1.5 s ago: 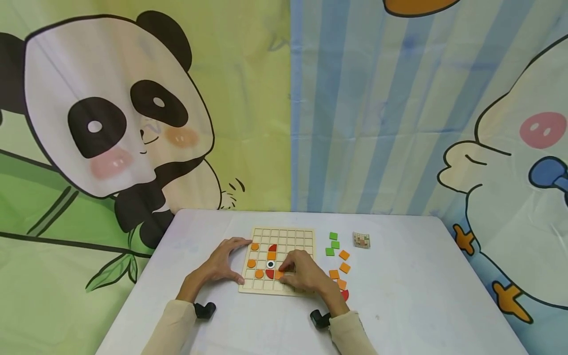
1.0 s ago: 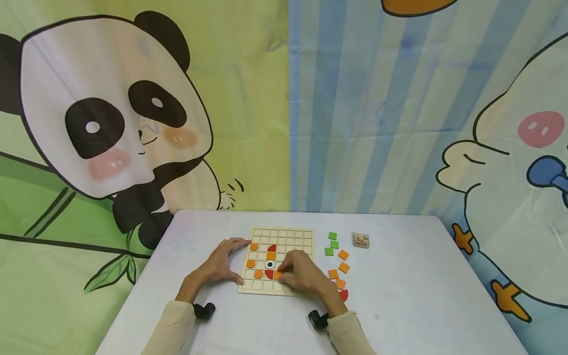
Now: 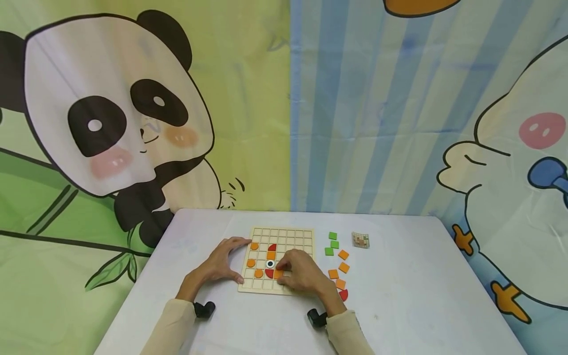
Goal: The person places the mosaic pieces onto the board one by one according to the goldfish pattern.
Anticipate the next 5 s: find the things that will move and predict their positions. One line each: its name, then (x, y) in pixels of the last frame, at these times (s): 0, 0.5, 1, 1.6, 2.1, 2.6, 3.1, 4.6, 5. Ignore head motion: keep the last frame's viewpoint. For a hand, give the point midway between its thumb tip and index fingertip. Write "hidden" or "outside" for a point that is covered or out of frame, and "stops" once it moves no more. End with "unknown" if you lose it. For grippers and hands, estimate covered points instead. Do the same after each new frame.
orange square tile: (344, 267) (344, 267) (344, 267) (344, 267) (343, 266) (344, 266) (343, 265) (308, 265) (300, 265)
right hand: (275, 277) (290, 267) (329, 259) (342, 268) (342, 271) (343, 270) (341, 269) (306, 268) (298, 268)

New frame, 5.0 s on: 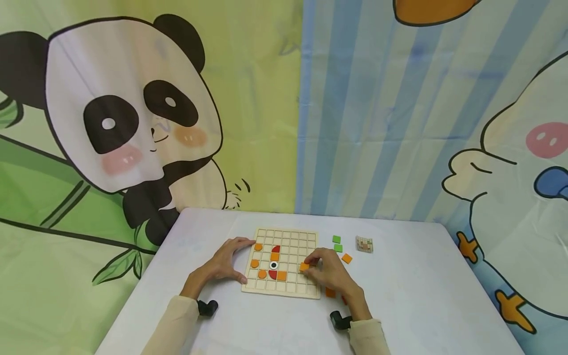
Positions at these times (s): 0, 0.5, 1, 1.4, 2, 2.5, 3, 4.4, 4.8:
orange square tile: (304, 267) (292, 266) (288, 265) (286, 266) stops
right hand: (302, 270) (291, 269) (286, 268) (283, 268) (285, 267) (282, 267) (282, 267) (328, 254) (341, 256)

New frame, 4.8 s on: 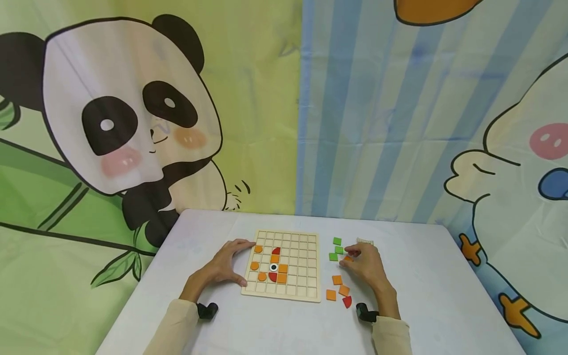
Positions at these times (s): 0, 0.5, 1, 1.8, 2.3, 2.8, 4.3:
orange square tile: (348, 259) (348, 261) (348, 261) (342, 258) (328, 258) (321, 260) (301, 260)
right hand: (342, 258) (346, 263) (347, 264) (340, 261) (326, 262) (318, 262) (298, 262)

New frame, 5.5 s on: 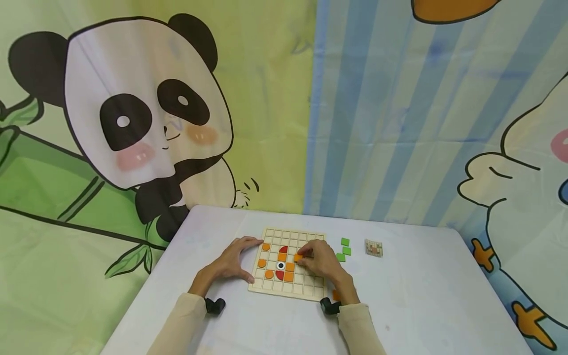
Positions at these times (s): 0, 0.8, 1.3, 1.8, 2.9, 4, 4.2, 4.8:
right hand: (296, 259) (291, 259) (292, 259) (291, 259) (290, 258) (320, 256) (330, 259) (342, 276)

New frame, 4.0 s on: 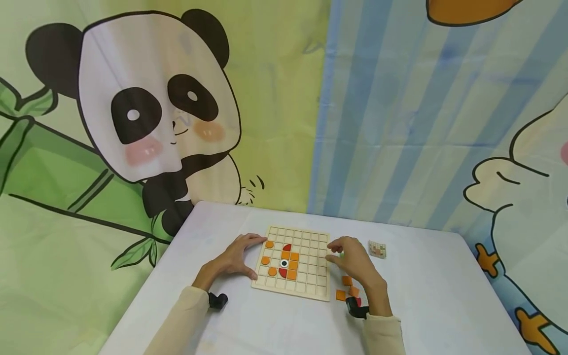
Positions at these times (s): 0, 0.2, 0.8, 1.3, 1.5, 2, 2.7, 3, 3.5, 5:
orange square tile: (347, 281) (347, 281) (347, 281) (347, 281) (347, 280) (346, 278) (345, 276) (343, 274) (341, 272) (324, 271)
right hand: (324, 256) (334, 259) (345, 276) (344, 283) (344, 283) (344, 282) (344, 281) (342, 279) (339, 276) (323, 275)

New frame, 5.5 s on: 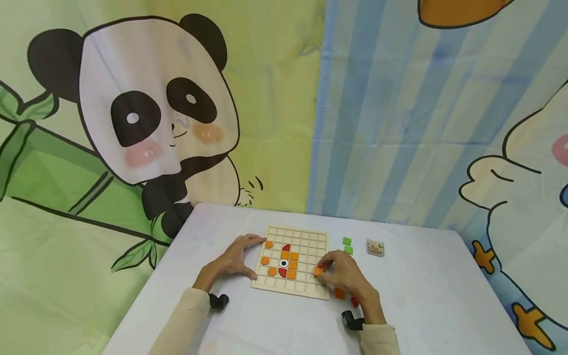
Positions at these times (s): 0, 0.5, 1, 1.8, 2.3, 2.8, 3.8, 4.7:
orange square tile: (318, 271) (315, 272) (310, 274) (304, 276) stops
right hand: (316, 275) (312, 275) (308, 276) (302, 278) (300, 280) (299, 279) (330, 280) (342, 297)

